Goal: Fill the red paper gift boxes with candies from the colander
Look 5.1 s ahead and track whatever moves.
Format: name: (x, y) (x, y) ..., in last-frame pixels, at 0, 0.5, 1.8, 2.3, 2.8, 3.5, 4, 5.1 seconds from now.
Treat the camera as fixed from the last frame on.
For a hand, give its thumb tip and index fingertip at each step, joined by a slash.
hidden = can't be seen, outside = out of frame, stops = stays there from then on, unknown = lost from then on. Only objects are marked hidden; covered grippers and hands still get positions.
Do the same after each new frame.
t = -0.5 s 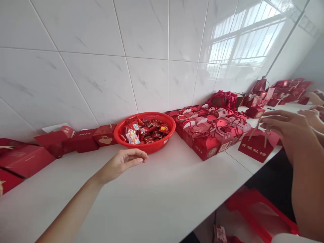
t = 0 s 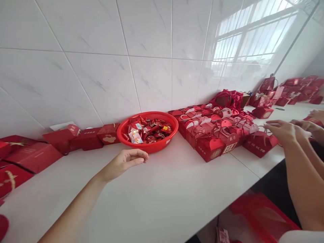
red gift box with round gold emblem: (90, 138) (90, 138) (122, 142) (155, 161) (154, 174) (150, 173) (153, 176) (152, 162)
left hand: (147, 158)/(149, 159) (137, 150)/(140, 149) (113, 166)/(95, 129) (148, 181)/(145, 160) (144, 172)/(149, 176) (132, 179)/(144, 156) (135, 180)/(143, 155) (139, 173)/(139, 157)

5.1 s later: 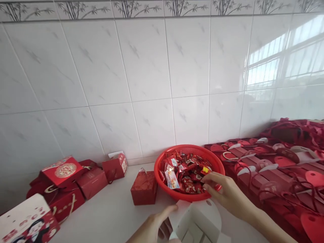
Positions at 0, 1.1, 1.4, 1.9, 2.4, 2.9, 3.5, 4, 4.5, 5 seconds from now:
red gift box with round gold emblem: (196, 226) (200, 242) stops
handful of red wrapped candies: hidden (194, 169) (199, 161) (196, 162) (200, 160) (199, 161) (200, 159) (199, 162) (197, 163) (201, 163)
left hand: outside/(177, 209) (173, 167)/(173, 161) (175, 157)/(175, 152) (185, 158)/(185, 154) (183, 171)/(190, 164) (182, 172)/(186, 168) (193, 164)/(182, 164) (187, 156)/(184, 162) (193, 165)/(190, 167) (185, 174)/(190, 174)
right hand: (205, 183)/(202, 186) (191, 181)/(194, 172) (194, 161)/(198, 163) (193, 164)/(193, 164) (196, 155)/(199, 160) (195, 156)/(199, 161) (200, 151)/(199, 157) (195, 157)/(197, 164) (194, 159)/(195, 161) (195, 155)/(196, 160)

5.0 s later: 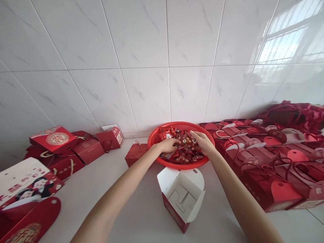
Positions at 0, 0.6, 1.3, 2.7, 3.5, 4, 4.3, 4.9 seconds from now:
handful of red wrapped candies: (191, 138) (192, 138) (192, 136) (198, 134) (198, 134) (198, 134) (198, 134) (194, 132)
left hand: (175, 148)/(181, 148) (177, 133)/(178, 127) (181, 149)/(182, 146) (181, 156)/(184, 156) (182, 158)/(188, 151) (180, 141)/(184, 139) (188, 163)/(192, 163) (187, 146)/(186, 145)
right hand: (187, 131)/(188, 136) (188, 136)/(190, 135) (190, 131)/(193, 131) (199, 128)/(200, 128) (199, 127)/(201, 128) (200, 127)/(201, 128) (199, 127)/(200, 128) (195, 126)/(195, 129)

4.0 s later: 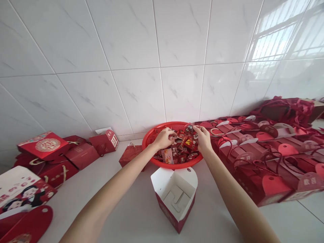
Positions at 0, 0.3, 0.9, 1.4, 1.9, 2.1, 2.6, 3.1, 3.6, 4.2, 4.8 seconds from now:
handful of red wrapped candies: (191, 133) (192, 133) (187, 132) (184, 151) (178, 166) (177, 171) (174, 175) (178, 175) (177, 171) (192, 161) (188, 165)
small red wrapped candy: hidden hidden (177, 153) (168, 180) (165, 170) (168, 211) (168, 211) (168, 211) hidden hidden hidden
left hand: (175, 141)/(179, 139) (183, 163)/(187, 162) (179, 146)/(179, 145) (171, 170)/(172, 168) (168, 178)/(169, 179) (169, 180)/(171, 175) (161, 163)/(165, 163) (155, 158)/(157, 162) (168, 170)/(172, 177) (161, 163)/(157, 175) (172, 173)/(176, 173)
right hand: (193, 126)/(194, 128) (193, 126)/(194, 127) (188, 126)/(188, 128) (182, 138)/(183, 142) (174, 161)/(181, 164) (172, 167)/(184, 169) (170, 171)/(184, 176) (175, 162)/(180, 170) (172, 153)/(173, 163) (182, 145)/(183, 150) (179, 150)/(175, 153)

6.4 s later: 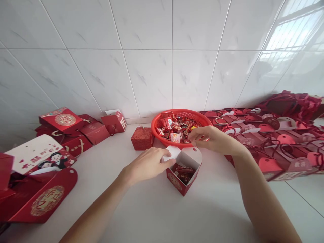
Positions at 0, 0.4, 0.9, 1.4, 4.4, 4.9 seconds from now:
red gift box with round gold emblem: (183, 171) (181, 174) (181, 183) (180, 189) hidden hidden
left hand: (176, 159)/(172, 160) (176, 191)/(177, 172) (174, 199)/(176, 192) (177, 193)/(177, 182) (183, 176)/(185, 172) unknown
right hand: (192, 144)/(189, 145) (197, 165)/(193, 154) (197, 179)/(192, 165) (187, 174)/(183, 165) unknown

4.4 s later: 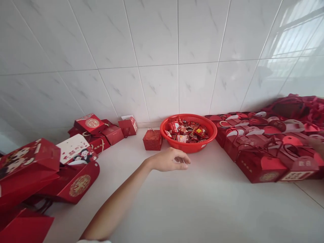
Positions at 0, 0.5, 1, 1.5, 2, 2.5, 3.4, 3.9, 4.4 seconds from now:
red gift box with white label and red cords: (128, 126) (128, 121) (129, 116) (190, 158) (190, 174) (181, 172) (183, 171) stops

